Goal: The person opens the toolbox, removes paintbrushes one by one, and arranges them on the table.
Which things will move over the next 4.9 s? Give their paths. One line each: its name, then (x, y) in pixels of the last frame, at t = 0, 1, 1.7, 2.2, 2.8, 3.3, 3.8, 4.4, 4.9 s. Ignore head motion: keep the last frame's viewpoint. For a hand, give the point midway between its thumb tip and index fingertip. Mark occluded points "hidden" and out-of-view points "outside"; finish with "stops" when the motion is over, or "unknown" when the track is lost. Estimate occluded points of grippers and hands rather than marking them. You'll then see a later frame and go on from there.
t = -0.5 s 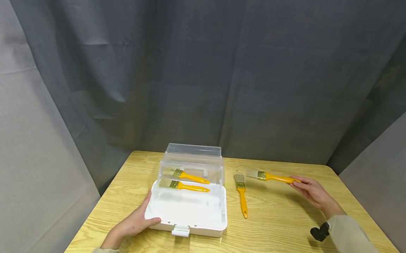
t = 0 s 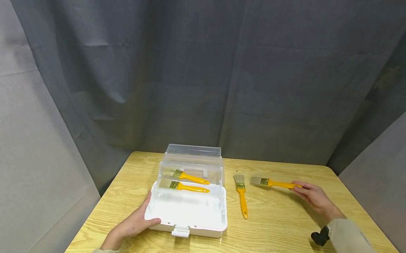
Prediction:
yellow-handled paintbrush: (274, 183) (269, 192) (262, 197) (259, 196) stops
right hand: (298, 183) (286, 198) (273, 209) (267, 208) (267, 208) (269, 209) (264, 192) (238, 176) (218, 175)

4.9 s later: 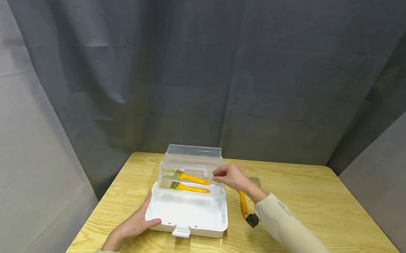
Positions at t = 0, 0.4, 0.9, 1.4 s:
right hand: (218, 176) (211, 177) (209, 179) (207, 181)

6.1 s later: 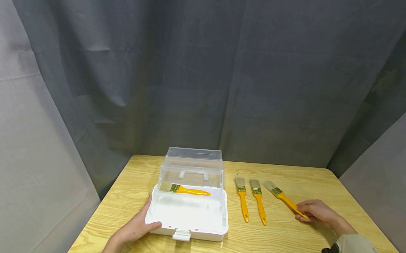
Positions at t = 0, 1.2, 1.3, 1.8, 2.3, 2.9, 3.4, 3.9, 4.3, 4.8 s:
yellow-handled paintbrush: (284, 198) (277, 199) stops
right hand: (299, 206) (285, 210) (284, 210) (286, 211) (286, 210) (264, 192) (238, 186) (218, 185) (212, 188) (208, 190)

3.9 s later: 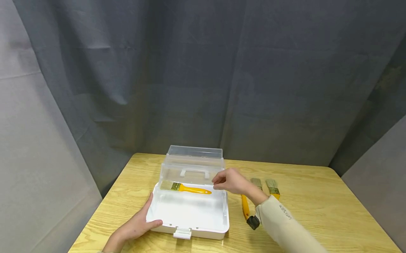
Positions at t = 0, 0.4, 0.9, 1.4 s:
right hand: (219, 184) (212, 187) (209, 189) (208, 189)

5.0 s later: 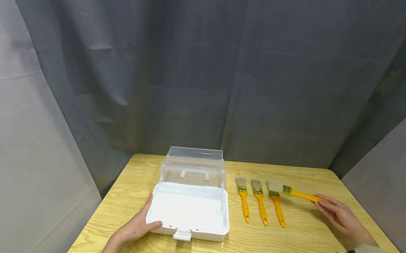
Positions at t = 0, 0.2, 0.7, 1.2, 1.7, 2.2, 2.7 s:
yellow-handled paintbrush: (297, 194) (304, 194) (312, 196) (309, 198) (304, 201) (301, 205) hidden
right hand: (323, 197) (330, 198) (339, 201) (326, 205) (318, 212) (312, 216) unknown

